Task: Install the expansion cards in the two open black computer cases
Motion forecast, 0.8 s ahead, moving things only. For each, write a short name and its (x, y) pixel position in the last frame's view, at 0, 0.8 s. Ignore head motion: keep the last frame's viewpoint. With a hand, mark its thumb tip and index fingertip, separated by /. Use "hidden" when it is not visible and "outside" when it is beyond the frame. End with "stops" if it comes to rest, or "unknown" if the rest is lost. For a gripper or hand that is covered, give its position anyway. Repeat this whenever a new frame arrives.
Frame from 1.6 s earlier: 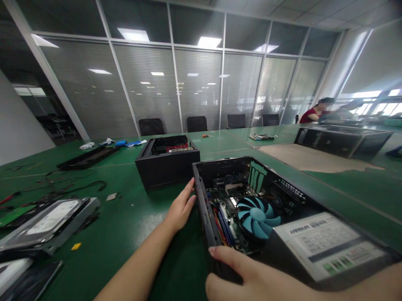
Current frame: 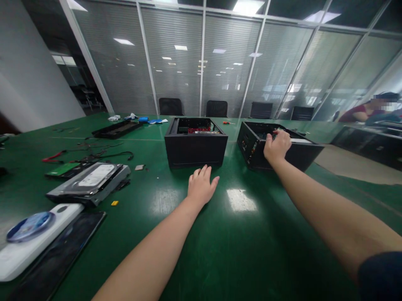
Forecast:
left hand: (219, 178)/(212, 168) (204, 140)/(194, 132)
right hand: (270, 138)/(274, 134) (258, 167)/(261, 162)

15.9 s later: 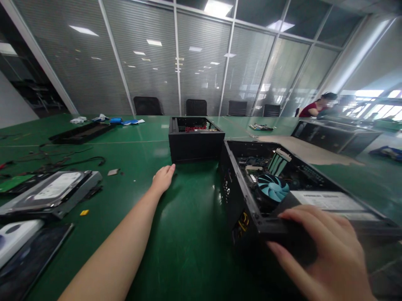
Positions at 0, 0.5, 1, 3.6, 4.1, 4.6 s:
open black computer case with teal fan: (289, 205) (267, 219) (249, 230) stops

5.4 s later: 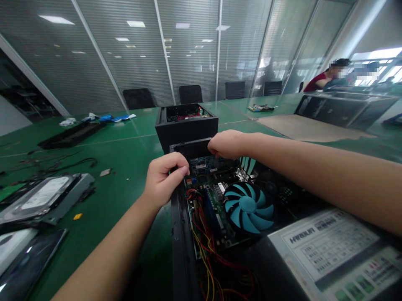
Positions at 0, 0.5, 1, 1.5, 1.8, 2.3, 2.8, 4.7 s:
left hand: (187, 169)/(189, 177) (187, 168)/(189, 176) (187, 166)/(189, 175) (189, 166)/(190, 175) (189, 166)/(190, 176) (189, 166)/(190, 176) (188, 166)/(190, 176) (212, 185)/(208, 169)

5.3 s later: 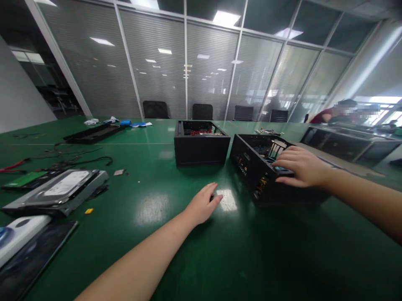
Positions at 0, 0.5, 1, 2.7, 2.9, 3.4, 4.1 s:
open black computer case with teal fan: hidden (260, 150) (265, 141) stops
open black computer case with red card: (201, 143) (201, 143) (200, 144) (247, 240) (250, 235) (244, 219) (248, 220)
left hand: (222, 196)/(218, 185) (222, 197)/(219, 190) (223, 201)/(218, 195) (211, 189)/(191, 196) stops

